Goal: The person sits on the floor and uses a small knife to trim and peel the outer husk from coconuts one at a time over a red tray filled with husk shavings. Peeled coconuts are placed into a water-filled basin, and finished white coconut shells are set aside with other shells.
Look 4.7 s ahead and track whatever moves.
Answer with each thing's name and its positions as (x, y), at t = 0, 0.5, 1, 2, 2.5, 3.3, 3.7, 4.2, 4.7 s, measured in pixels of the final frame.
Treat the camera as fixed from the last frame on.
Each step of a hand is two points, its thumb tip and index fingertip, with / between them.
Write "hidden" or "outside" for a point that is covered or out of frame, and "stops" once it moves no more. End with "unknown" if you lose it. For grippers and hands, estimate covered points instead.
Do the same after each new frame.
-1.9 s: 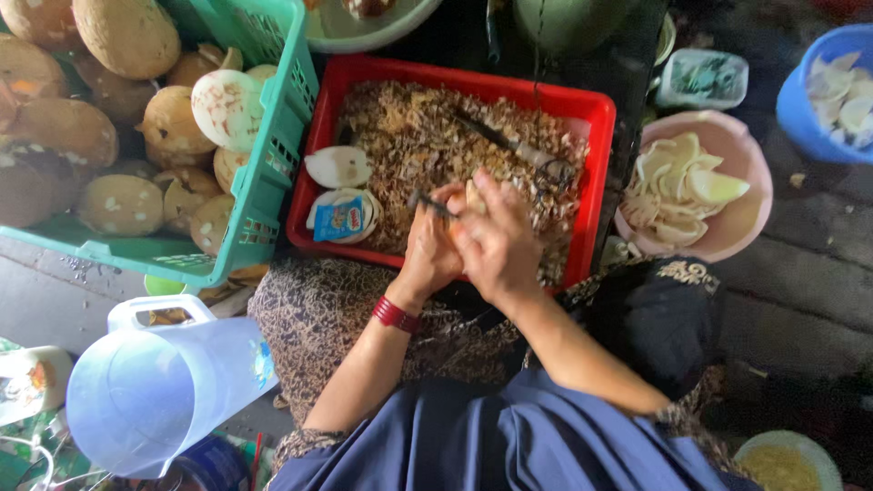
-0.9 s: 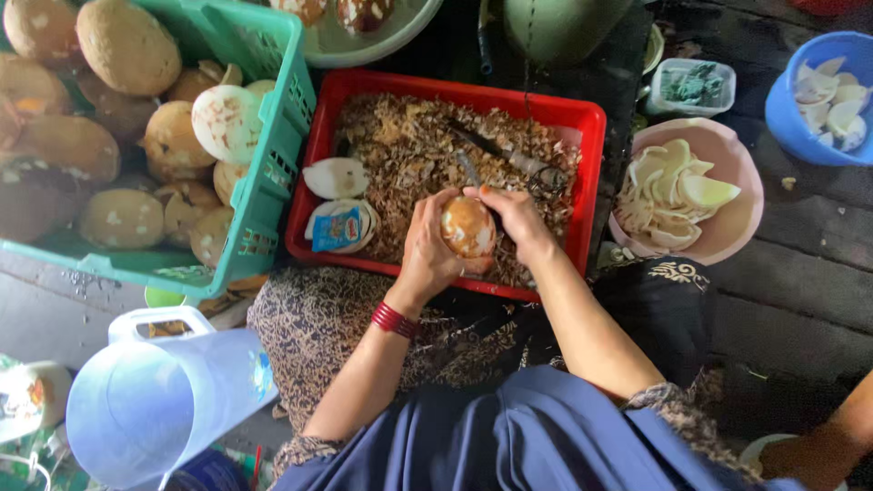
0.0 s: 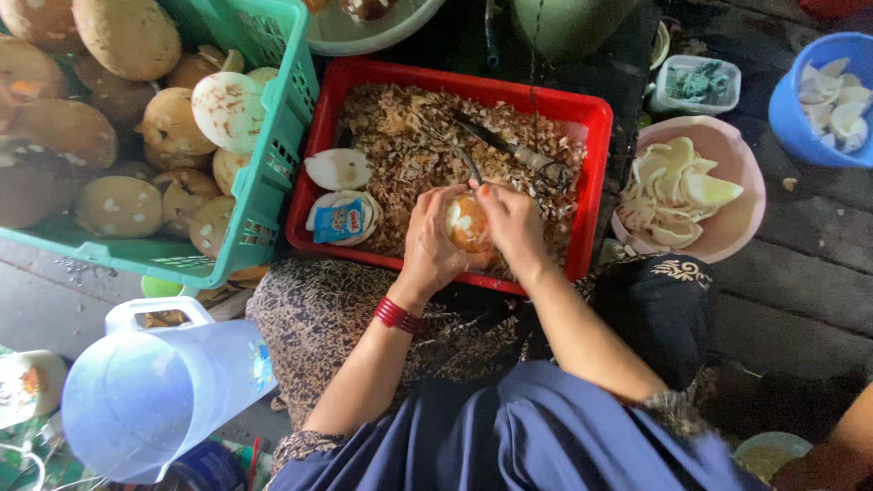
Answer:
small black-handled peeling knife: (476, 176) (436, 210) (454, 220) (481, 175) (477, 169) (482, 188) (480, 184) (499, 178) (499, 177)
left hand: (482, 251)/(459, 192) (493, 244)/(467, 187) (488, 228)/(459, 171) (484, 260)/(472, 189) (492, 254)/(468, 190) (484, 240)/(463, 181) (495, 253)/(467, 184) (493, 259)/(465, 189) (489, 257)/(445, 185)
right hand: (474, 193)/(464, 191) (466, 215)/(470, 208) (468, 235)/(471, 217) (486, 180)/(469, 186) (477, 188)/(467, 197) (490, 186)/(495, 166) (476, 194)/(470, 192) (498, 186)/(486, 186) (491, 202)/(490, 204)

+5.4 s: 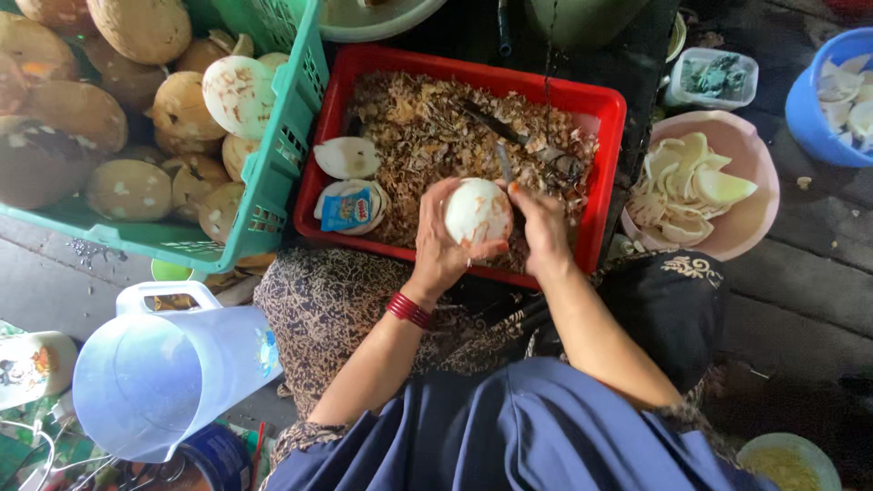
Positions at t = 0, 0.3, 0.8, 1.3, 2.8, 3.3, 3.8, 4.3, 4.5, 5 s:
small black-handled peeling knife: (507, 170) (514, 161) (492, 162) (507, 173) (449, 199) (484, 159) (480, 172) (508, 179) (517, 166) (453, 190)
left hand: (504, 245)/(456, 181) (501, 241)/(457, 172) (499, 230)/(477, 176) (495, 233)/(462, 176) (495, 219)/(476, 171) (497, 242)/(476, 180) (498, 249)/(476, 178) (509, 224)/(458, 173) (500, 251)/(460, 165) (504, 227)/(476, 170)
right hand: (517, 182)/(503, 182) (511, 191)/(499, 186) (497, 186)/(492, 187) (512, 186)/(500, 189) (475, 205)/(480, 191) (479, 187)/(468, 179) (489, 182)/(491, 180) (520, 178)/(512, 187) (514, 192)/(504, 185) (483, 204)/(488, 190)

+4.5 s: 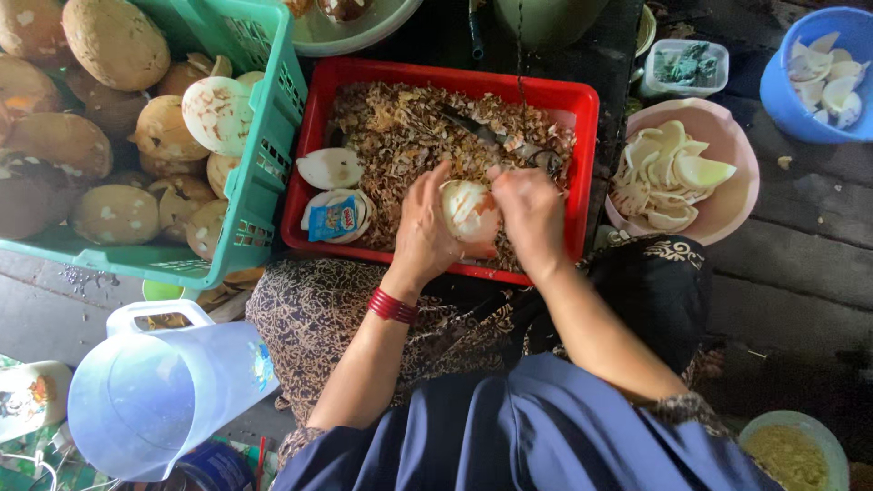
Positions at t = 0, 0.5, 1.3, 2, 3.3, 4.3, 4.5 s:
small black-handled peeling knife: (498, 164) (437, 192) (493, 167) (484, 160) (451, 184) (480, 156) (445, 192)
left hand: (489, 249)/(442, 167) (490, 224)/(458, 171) (487, 256)/(428, 183) (489, 236)/(450, 179) (488, 230)/(467, 177) (484, 245)/(463, 180) (487, 219)/(470, 170)
right hand: (497, 189)/(488, 183) (468, 204)/(472, 189) (503, 189)/(486, 187) (475, 186)/(462, 188) (475, 193)/(483, 186) (480, 181)/(467, 182) (467, 201)/(472, 192)

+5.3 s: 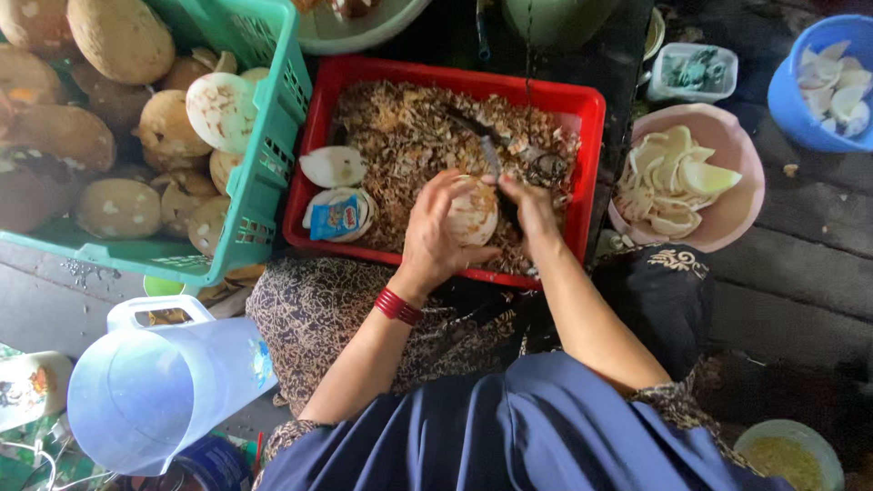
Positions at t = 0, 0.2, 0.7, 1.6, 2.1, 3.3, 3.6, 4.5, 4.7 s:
small black-handled peeling knife: (494, 168) (451, 202) (491, 184) (450, 193) (493, 154) (500, 158) (501, 156) (474, 180) (485, 170)
left hand: (495, 252)/(471, 181) (490, 220)/(467, 169) (494, 236)/(467, 174) (496, 225)/(469, 172) (494, 242)/(472, 177) (493, 240)/(465, 175) (493, 243)/(454, 171) (497, 240)/(471, 172) (488, 244)/(477, 180)
right hand: (508, 178)/(493, 183) (480, 202)/(482, 197) (480, 193)/(477, 184) (479, 192)/(479, 184) (490, 181)/(478, 178) (514, 175)/(498, 178) (497, 184)/(491, 177) (483, 201)/(484, 194) (500, 177)/(486, 179)

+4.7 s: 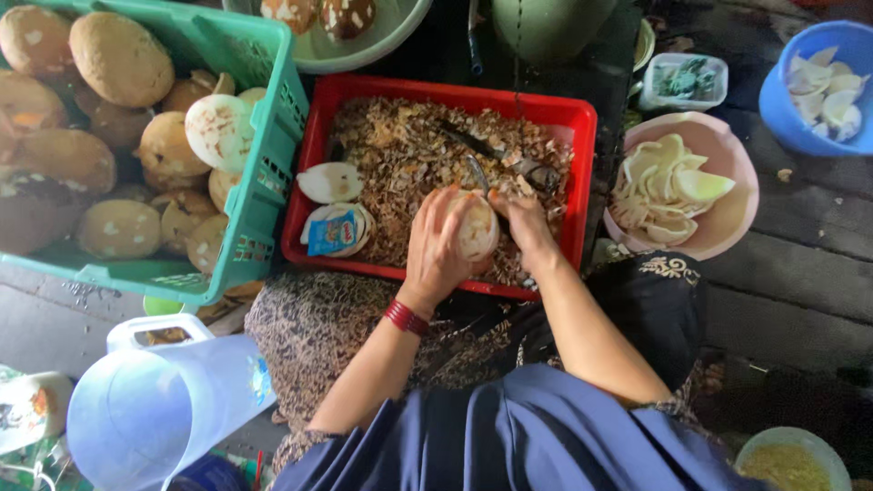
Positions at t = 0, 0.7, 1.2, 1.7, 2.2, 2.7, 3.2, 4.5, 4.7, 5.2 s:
partly peeled coconut: (473, 228) (463, 208) (470, 217) (466, 216) (470, 215) (458, 221) (458, 219) (466, 216) stops
small black-handled peeling knife: (482, 180) (426, 205) (458, 167) (445, 204) (469, 176) (494, 172) (487, 178) (440, 189) (496, 174) (491, 190)
left hand: (485, 254)/(472, 192) (484, 221)/(464, 182) (491, 247)/(463, 184) (485, 219)/(467, 176) (490, 248)/(462, 186) (489, 257)/(433, 194) (486, 258)/(435, 188) (483, 231)/(454, 188) (481, 251)/(452, 190) (485, 257)/(450, 181)
right hand: (496, 187)/(483, 190) (461, 207)/(469, 190) (470, 198)/(465, 194) (472, 214)/(472, 209) (472, 196)/(482, 187) (504, 195)/(491, 189) (499, 196)/(486, 193) (473, 204)/(477, 190) (490, 191)/(487, 194) (491, 196)/(485, 187)

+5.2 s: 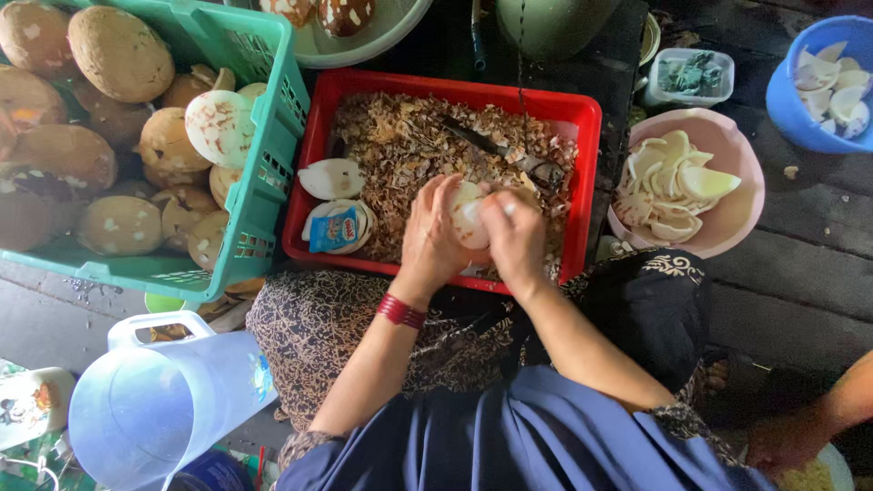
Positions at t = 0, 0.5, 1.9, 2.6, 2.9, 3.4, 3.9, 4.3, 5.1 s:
partly peeled coconut: (471, 215) (474, 214) (399, 187) (412, 193) (415, 188) (390, 198) (339, 202) (344, 207) (335, 206)
large knife with wrapped handle: (502, 150) (502, 150) (461, 181) (440, 208) (444, 200) (424, 221) (436, 210) (443, 241) (441, 223)
left hand: (487, 256)/(453, 179) (484, 248)/(482, 187) (349, 188)/(393, 163) (363, 187)/(401, 168) (374, 184)/(409, 164) (330, 191)/(385, 164) (298, 199)/(322, 173) (292, 200)/(328, 177) (290, 203)/(311, 175)
right hand: (494, 195)/(489, 185) (512, 194)/(510, 189) (483, 229)/(477, 203) (447, 232)/(461, 213) (461, 236)/(470, 209) (447, 243)/(441, 237) (444, 231)/(439, 236) (448, 227)/(450, 237) (460, 236)/(454, 233)

